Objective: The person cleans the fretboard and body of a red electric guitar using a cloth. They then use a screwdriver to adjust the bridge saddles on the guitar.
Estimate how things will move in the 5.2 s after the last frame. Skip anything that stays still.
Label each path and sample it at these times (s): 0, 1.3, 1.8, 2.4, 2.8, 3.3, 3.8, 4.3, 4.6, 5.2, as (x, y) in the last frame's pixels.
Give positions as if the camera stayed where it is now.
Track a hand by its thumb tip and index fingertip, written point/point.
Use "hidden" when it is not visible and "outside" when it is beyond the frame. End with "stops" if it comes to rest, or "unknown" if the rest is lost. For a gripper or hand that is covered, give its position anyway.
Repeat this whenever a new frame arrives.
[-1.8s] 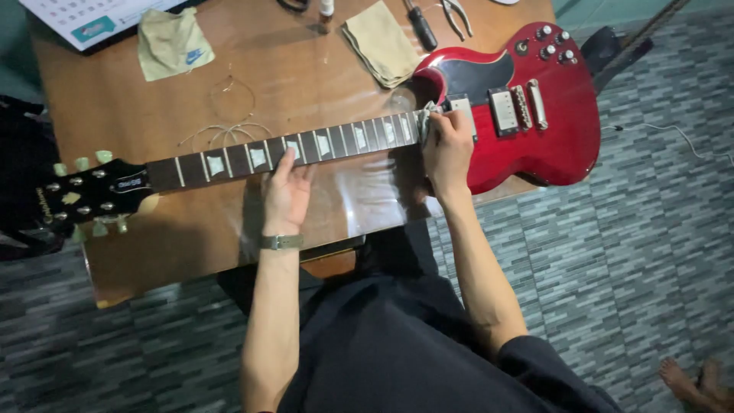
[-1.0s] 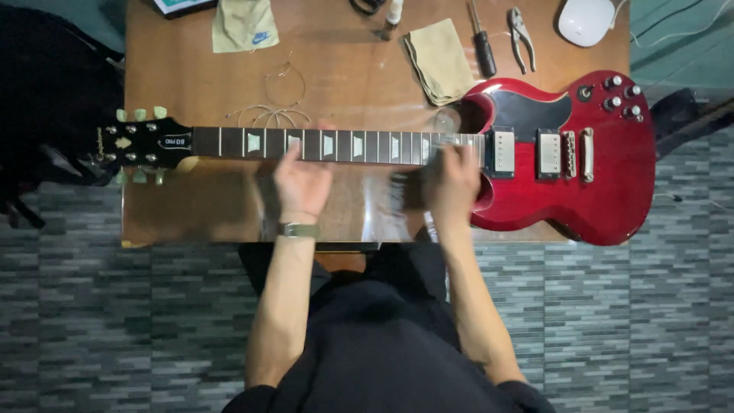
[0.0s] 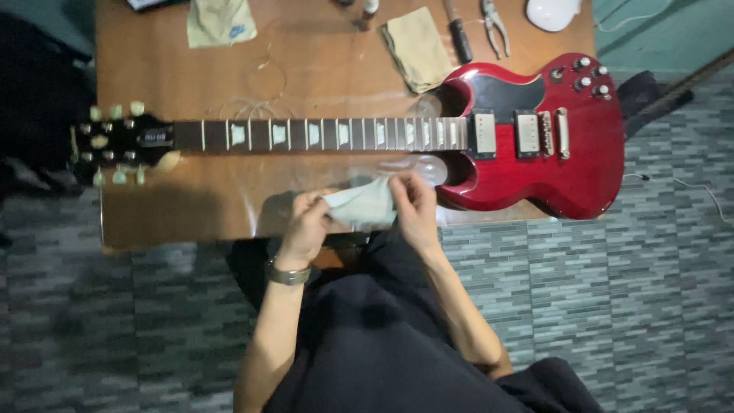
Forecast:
pale blue-grey cleaning cloth: (362, 203) (311, 149) (262, 157) (184, 163) (193, 175) (189, 145) (199, 139) (197, 134) (183, 129) (190, 180)
left hand: (334, 196)/(340, 193) (285, 136)/(275, 119) (218, 152)/(232, 126) (109, 171)/(128, 144) (119, 176)/(138, 156) (116, 135)/(147, 119) (149, 115)/(176, 116) (125, 122)/(165, 113) (137, 120)/(156, 117) (145, 184)/(150, 169)
right hand: (392, 177)/(390, 182) (494, 156)/(500, 149) (490, 157)/(496, 151) (493, 157)/(498, 150) stops

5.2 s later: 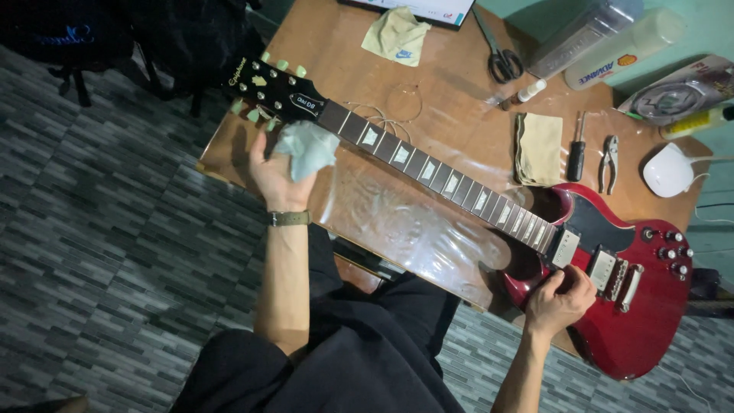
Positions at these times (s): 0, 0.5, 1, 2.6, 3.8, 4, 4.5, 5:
pale blue-grey cleaning cloth: (306, 148) (328, 179) (352, 223) (333, 133) (413, 158) (344, 121) (417, 161) (450, 185)
left hand: (273, 132)/(282, 121) (320, 193)/(328, 171) (355, 211)/(371, 210) (331, 140)/(337, 139) (411, 140)/(419, 137) (334, 93)/(335, 95) (411, 140)/(400, 144) (456, 167)/(460, 166)
right hand: (560, 275)/(570, 269) (522, 277)/(522, 264) (378, 245)/(391, 216) (560, 268)/(569, 270) (561, 270)/(563, 267) stops

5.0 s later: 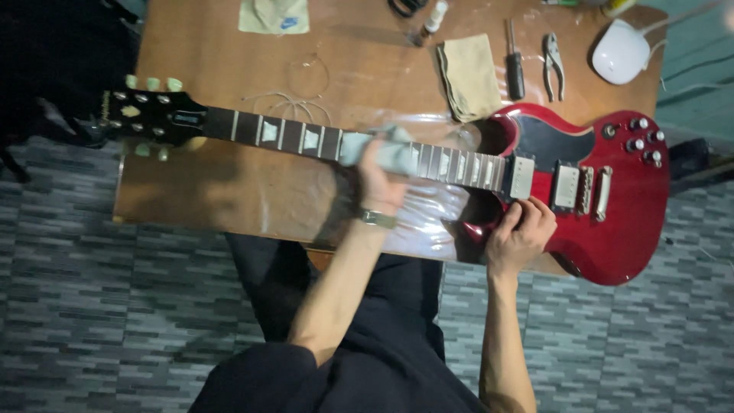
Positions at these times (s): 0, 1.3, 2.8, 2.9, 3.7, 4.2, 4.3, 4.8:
pale blue-grey cleaning cloth: (383, 150) (450, 182) (434, 211) (430, 215) (500, 192) (475, 239) (494, 243) (538, 223)
left hand: (383, 129)/(388, 126) (473, 191)/(468, 175) (447, 235)/(455, 206) (446, 236)/(450, 202) (499, 224)/(515, 185) (468, 260)/(493, 231) (485, 264)/(512, 239) (513, 263)/(536, 255)
right hand: (518, 205)/(519, 203) (520, 203)/(522, 201) (524, 205)/(524, 204) (524, 205)/(524, 204) (549, 217)/(534, 216) (589, 244)/(548, 229) (598, 249)/(555, 230) (561, 258)/(561, 245)

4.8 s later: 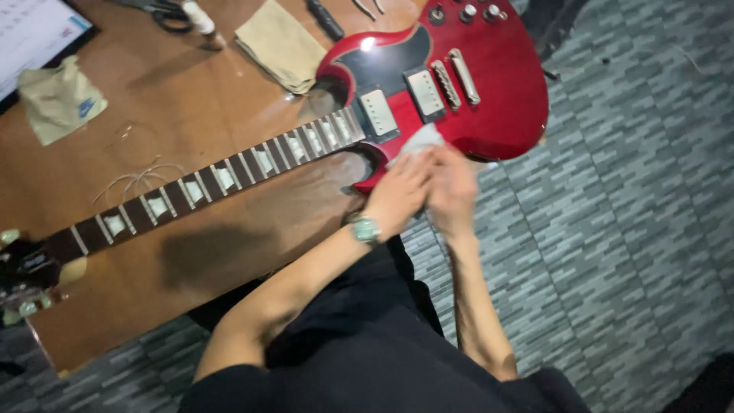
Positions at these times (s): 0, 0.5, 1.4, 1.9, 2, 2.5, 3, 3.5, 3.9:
pale blue-grey cleaning cloth: (421, 142) (514, 119) (391, 164) (338, 80) (326, 73) (321, 78) (326, 73) (334, 71) (344, 74)
left hand: (424, 191)/(437, 172) (321, 230)/(323, 208) (305, 241)/(309, 231) (279, 252)/(283, 242) (276, 252)/(281, 243) (263, 262)/(266, 252) (271, 262)/(274, 251) stops
right hand: (444, 166)/(440, 153) (499, 120)/(530, 107) (393, 174)/(393, 150) (346, 80)/(340, 83) (339, 78)/(331, 85) (329, 81)/(325, 83) (339, 82)/(330, 78) (346, 84)/(343, 81) (351, 88)/(352, 79)

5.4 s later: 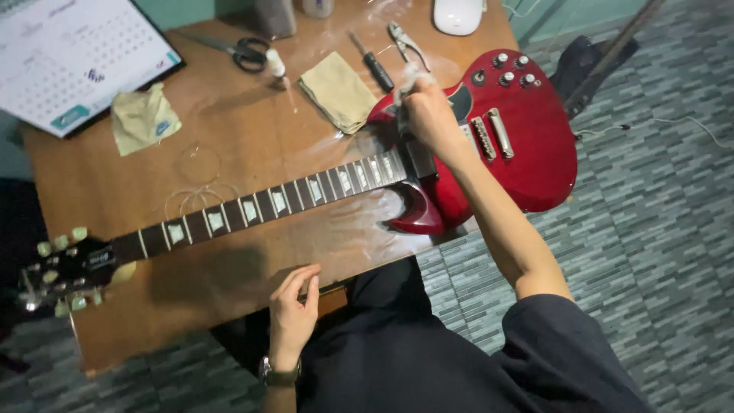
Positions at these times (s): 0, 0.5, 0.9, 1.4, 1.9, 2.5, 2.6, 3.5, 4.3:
pale blue-grey cleaning cloth: (408, 84) (357, 121) (478, 99) (462, 98) (486, 94) (467, 71) (471, 74) (479, 76) (498, 124)
left hand: (315, 278)/(320, 268) (324, 275)/(330, 266) (319, 280)/(327, 271) (321, 278)/(328, 269) (317, 286)/(324, 276) (316, 277)/(322, 269) (317, 278)/(323, 269) (330, 270)/(337, 262) (329, 275)/(335, 267)
right hand: (418, 103)/(410, 99) (366, 131)/(359, 124) (480, 98)/(484, 97) (474, 108)/(462, 96) (495, 98)/(493, 104) (483, 79)/(477, 84) (485, 85)/(480, 88) (481, 78)/(480, 76) (495, 129)/(500, 131)

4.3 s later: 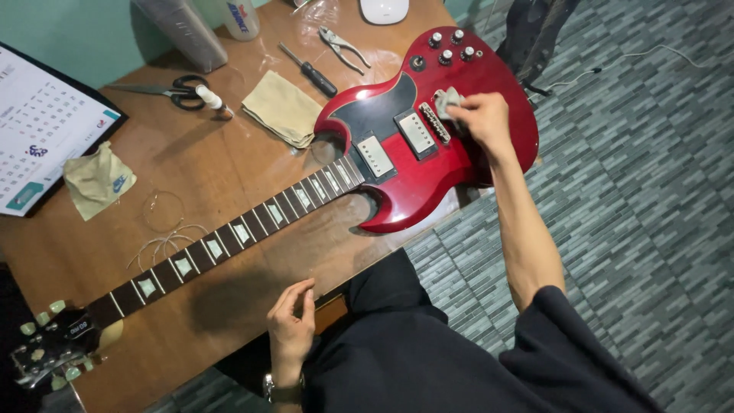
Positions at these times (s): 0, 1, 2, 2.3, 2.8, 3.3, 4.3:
pale blue-grey cleaning cloth: (448, 104) (422, 91) (460, 135) (425, 110) (443, 122) (443, 120) (454, 143)
left hand: (310, 293)/(315, 283) (311, 216)/(284, 192) stops
right hand: (446, 110)/(453, 111) (426, 100)/(423, 94) (464, 145)/(461, 136) (431, 110)/(429, 107) (431, 127)/(438, 122) (430, 126)/(436, 122) (438, 139)/(443, 134)

